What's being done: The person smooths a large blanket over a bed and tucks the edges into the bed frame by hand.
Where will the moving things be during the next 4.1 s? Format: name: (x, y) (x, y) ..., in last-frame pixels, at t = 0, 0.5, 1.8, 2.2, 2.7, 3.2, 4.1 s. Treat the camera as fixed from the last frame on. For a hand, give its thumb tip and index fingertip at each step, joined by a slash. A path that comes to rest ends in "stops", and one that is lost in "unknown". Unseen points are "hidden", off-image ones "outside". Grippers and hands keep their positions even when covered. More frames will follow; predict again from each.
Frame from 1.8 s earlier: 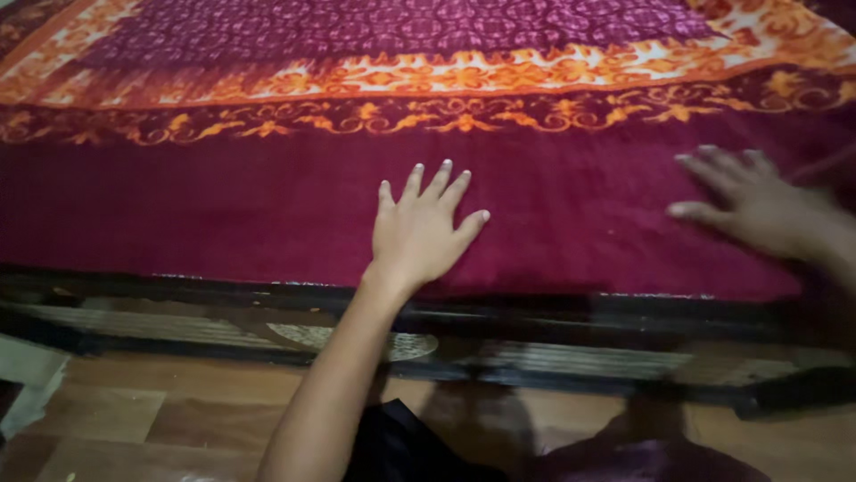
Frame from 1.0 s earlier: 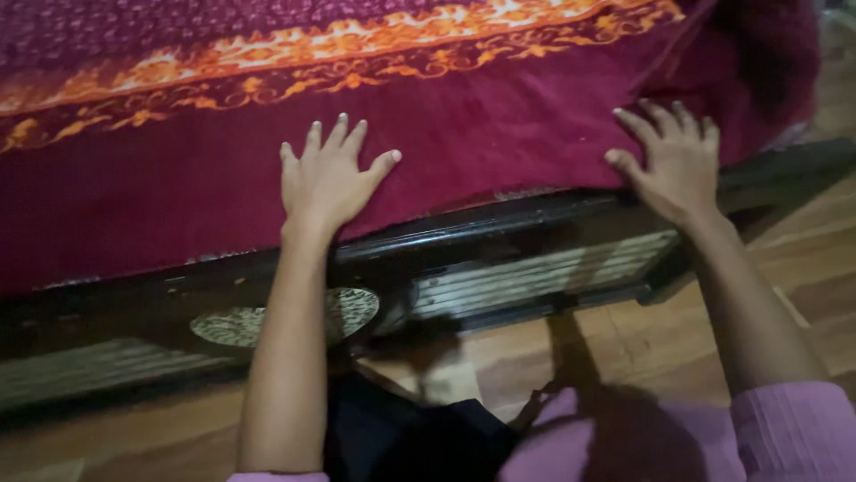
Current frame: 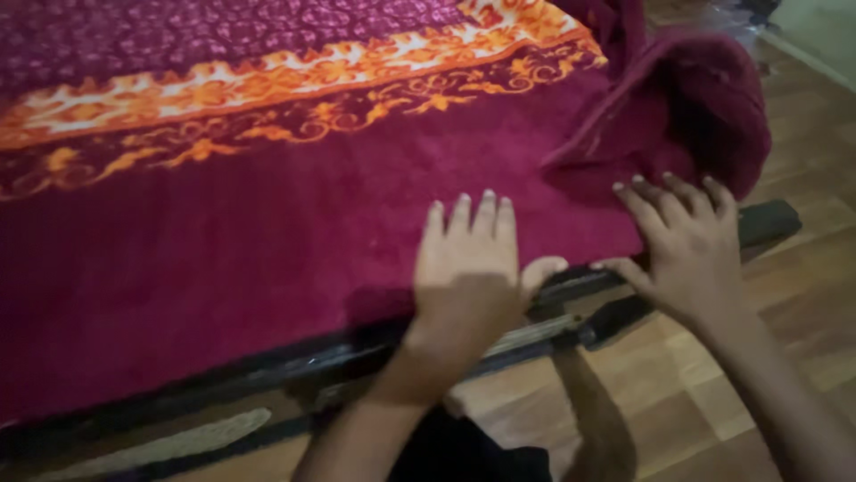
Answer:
maroon blanket with orange pattern: (348, 154) (351, 160) (526, 111) (508, 76) outside (287, 44) (362, 77)
left hand: (562, 260)/(499, 189) (521, 266)/(504, 211) (512, 215)/(489, 189) (587, 67)/(586, 48) (599, 101)/(603, 62) (487, 56)/(457, 34) (438, 42)/(399, 42)
right hand: (597, 256)/(623, 183) (603, 249)/(624, 190) (590, 270)/(609, 198) (610, 267)/(611, 206) outside (411, 30)/(411, 5) (404, 52)/(402, 32)

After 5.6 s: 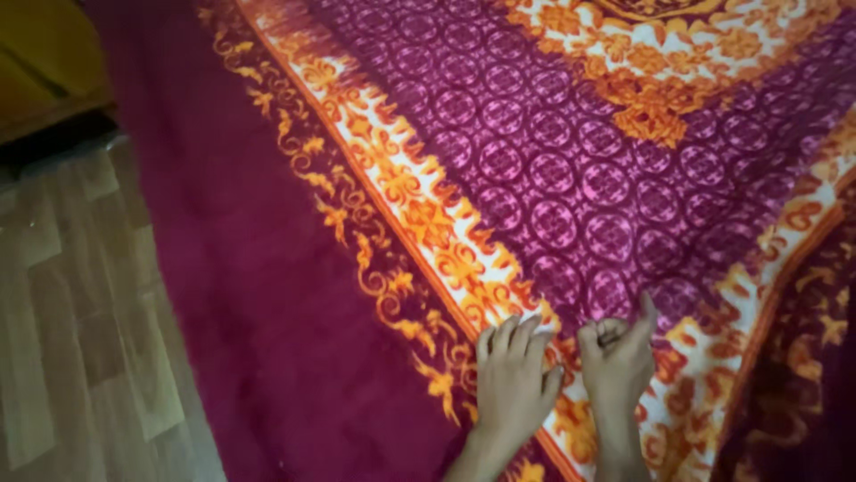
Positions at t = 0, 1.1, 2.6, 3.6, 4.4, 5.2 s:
maroon blanket with orange pattern: (495, 221) outside outside outside outside outside
left hand: (561, 366)/(548, 329) outside outside outside outside outside
right hand: (588, 324)/(638, 294) outside outside outside outside outside

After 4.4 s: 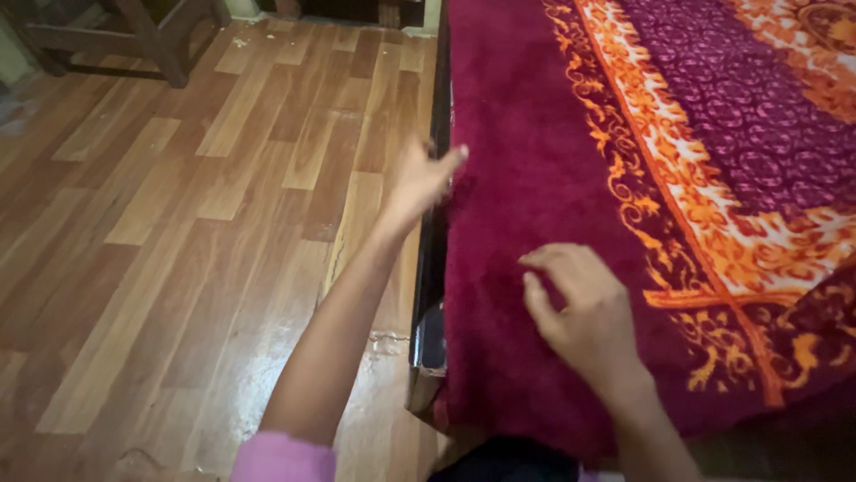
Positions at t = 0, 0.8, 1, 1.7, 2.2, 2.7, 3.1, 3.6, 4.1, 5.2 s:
maroon blanket with orange pattern: (649, 208) (644, 241) (637, 257) (669, 285) (681, 265) (666, 213) (699, 193) (676, 211) (714, 256) (702, 247)
left hand: (461, 149)/(433, 146) (473, 201)/(447, 158) (501, 305)/(466, 232) (436, 339)/(468, 286) (694, 320)/(707, 275) (764, 267)/(767, 226) (762, 273)/(759, 239) (766, 269)/(759, 240) (733, 292)/(712, 256) (617, 203)/(591, 156)
right hand: (529, 276)/(528, 260) (544, 272)/(552, 249) (550, 281)/(554, 263) (559, 377)/(590, 332) (733, 437)/(746, 419) outside outside outside outside (776, 249)/(803, 217)

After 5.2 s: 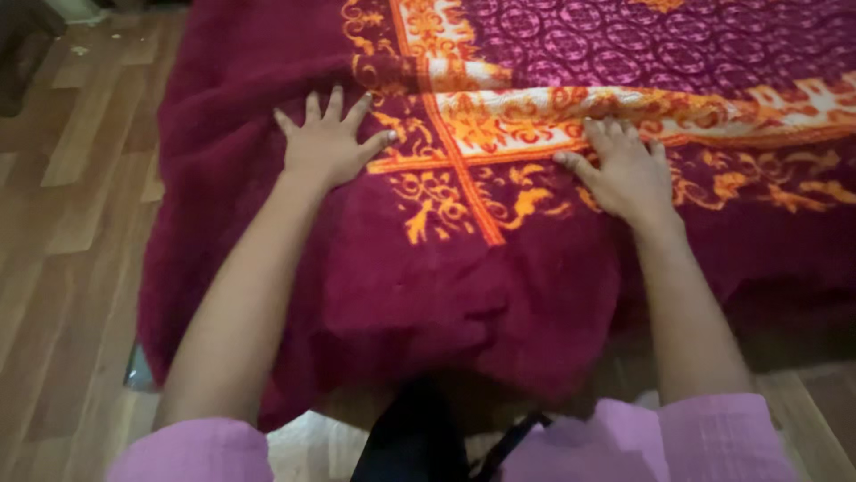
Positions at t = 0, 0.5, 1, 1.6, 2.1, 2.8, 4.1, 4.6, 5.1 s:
maroon blanket with orange pattern: (495, 174) (475, 164) (441, 182) (399, 206) (404, 198) (405, 200) (414, 197) (422, 193) (429, 200)
left hand: (387, 140)/(360, 96) (219, 199)/(166, 159) (150, 251)/(116, 240) (177, 343)/(149, 349) (194, 311)/(180, 320) (189, 256)/(147, 273) (191, 233)/(162, 245) (170, 215)/(161, 203) (142, 231)/(114, 202)
right hand: (564, 161)/(592, 122) (590, 177)/(604, 167) (615, 195)/(621, 186) (611, 238)/(609, 235) (588, 256)/(584, 250) (582, 253)/(580, 249) (584, 255)/(576, 248) (582, 257)/(574, 250) (568, 253)/(574, 251)

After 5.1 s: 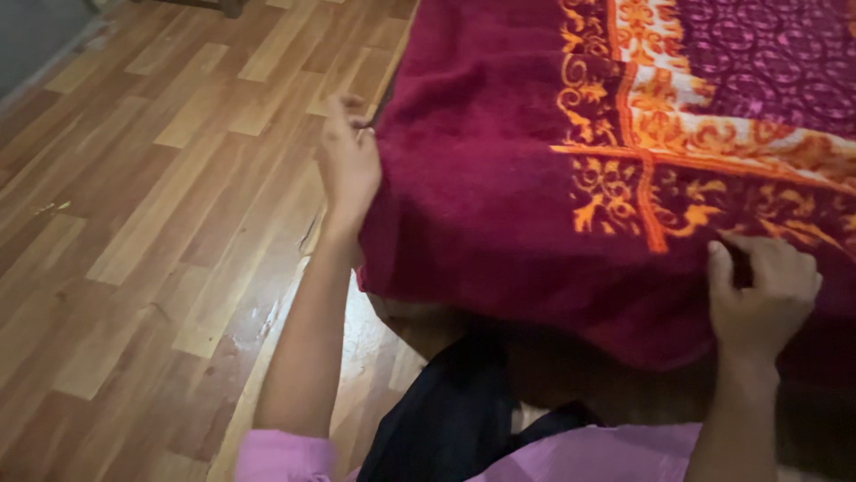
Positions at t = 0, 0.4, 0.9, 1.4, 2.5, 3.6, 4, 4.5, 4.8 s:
maroon blanket with orange pattern: (615, 167) (628, 173) (626, 173) (580, 168) (579, 174) (588, 170) (604, 157) (601, 126) (593, 132)
left hand: (366, 127)/(355, 98) (396, 194)/(364, 122) (393, 115)/(380, 83) (375, 194)/(346, 201) (361, 247)/(364, 237) (416, 252)/(422, 203) (447, 137)/(455, 102) (434, 92)/(449, 32) (441, 95)/(457, 40)
right hand: (723, 256)/(731, 255) (699, 252)/(721, 224) (692, 176)/(726, 140) (733, 187)/(746, 189) (744, 184)/(750, 187) (732, 183)/(740, 184) (701, 108)/(694, 101) (688, 34)/(696, 32) (652, 92)/(660, 43)

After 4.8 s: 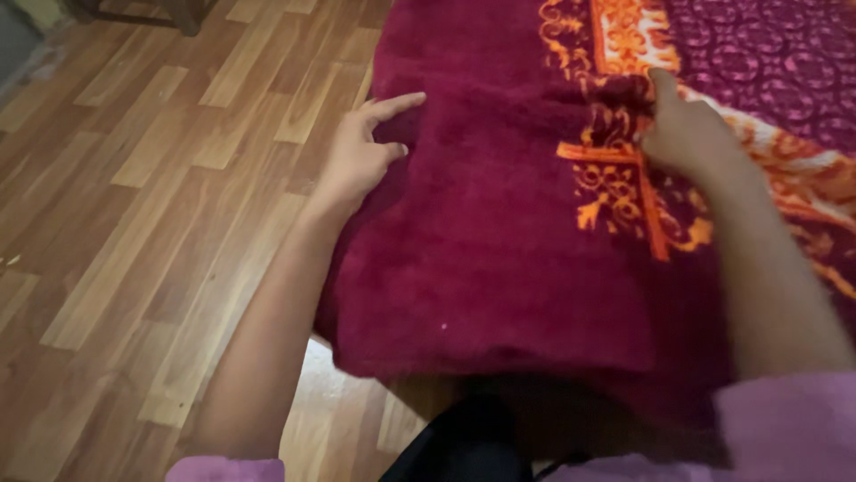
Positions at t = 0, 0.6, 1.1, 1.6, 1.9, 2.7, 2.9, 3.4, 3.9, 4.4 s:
maroon blanket with orange pattern: (588, 187) (564, 216) (595, 250) (625, 273) (629, 277) (623, 234) (623, 230) (617, 226) (672, 123) (625, 221)
left hand: (407, 156)/(422, 91) (353, 258)/(333, 253) (344, 273)/(353, 256) (356, 292)/(316, 256) (357, 270)/(337, 224) (364, 262)/(390, 221) (360, 221)/(377, 199) (377, 263)/(389, 199) unknown
right hand: (655, 132)/(662, 74) (682, 317)/(724, 289) (678, 326)/(716, 294) (694, 348)/(725, 310) (721, 387)/(760, 321) (757, 347)/(776, 303) (809, 306)/(822, 294) (760, 336)/(796, 278) (790, 350)/(794, 299) (770, 416)/(787, 348)

